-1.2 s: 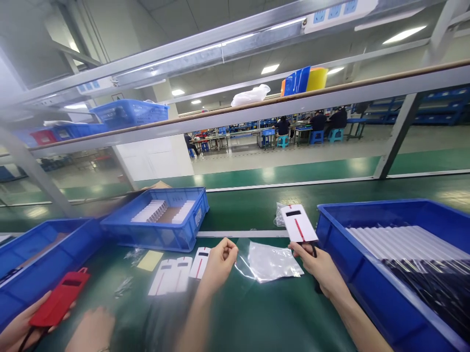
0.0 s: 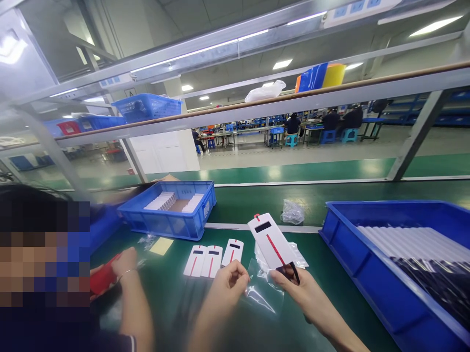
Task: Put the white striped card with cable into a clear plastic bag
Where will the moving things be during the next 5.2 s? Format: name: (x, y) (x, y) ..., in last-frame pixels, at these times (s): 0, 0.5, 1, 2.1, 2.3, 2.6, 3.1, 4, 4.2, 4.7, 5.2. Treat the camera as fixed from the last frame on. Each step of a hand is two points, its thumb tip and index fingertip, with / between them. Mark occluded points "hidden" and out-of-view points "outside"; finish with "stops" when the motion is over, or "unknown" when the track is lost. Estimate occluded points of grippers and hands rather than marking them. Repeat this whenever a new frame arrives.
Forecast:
white red-striped card with black cable: (271, 242) (269, 246) (268, 247) (278, 246) (279, 249) (278, 250) (274, 253) (276, 256) (268, 257) (263, 270) (269, 257)
clear plastic bag: (263, 289) (264, 295) (266, 296) (279, 304) (278, 303) (287, 301) (275, 290) (282, 303) (288, 308) stops
left hand: (249, 274)/(248, 283) (257, 275)/(255, 285) (256, 275)/(254, 287) (275, 282)/(278, 294) (271, 284)/(277, 293) (284, 297)/(295, 298) (296, 317)/(305, 318) (267, 282)/(267, 296) (276, 287)/(276, 305) (278, 286)/(275, 300) (281, 290)/(278, 310)
right hand: (271, 268)/(274, 282) (270, 275)/(281, 291) (271, 276)/(275, 286) (276, 279)/(277, 282) (277, 280)/(284, 289) (276, 286)/(279, 288) (273, 284)/(276, 288) (282, 294)/(284, 293) (278, 298)/(278, 296) (287, 323)/(285, 315) (279, 299)/(277, 296)

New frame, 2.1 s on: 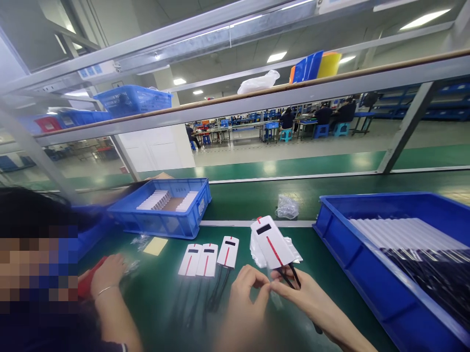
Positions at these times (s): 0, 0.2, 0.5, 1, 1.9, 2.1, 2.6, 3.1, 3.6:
white red-striped card with black cable: (272, 243) (273, 246) (272, 248) (269, 250) (271, 253) (263, 254) (258, 268) (264, 255) (265, 256)
clear plastic bag: (274, 302) (273, 301) (282, 298) (270, 287) (276, 299) (283, 304) (282, 305) (282, 302) (278, 308)
left hand: (270, 281)/(273, 293) (266, 283)/(272, 292) (279, 296)/(290, 296) (291, 315)/(300, 315) (262, 280)/(262, 294) (271, 286)/(271, 304) (273, 284)/(270, 299) (276, 289)/(273, 309) (268, 282)/(265, 295)
right hand: (270, 277)/(272, 280) (272, 278)/(279, 287) (270, 285)/(274, 285) (268, 282)/(271, 286) (277, 292)/(279, 291) (273, 297)/(273, 295) (282, 321)/(280, 312) (274, 298)/(272, 294) (275, 295)/(276, 296)

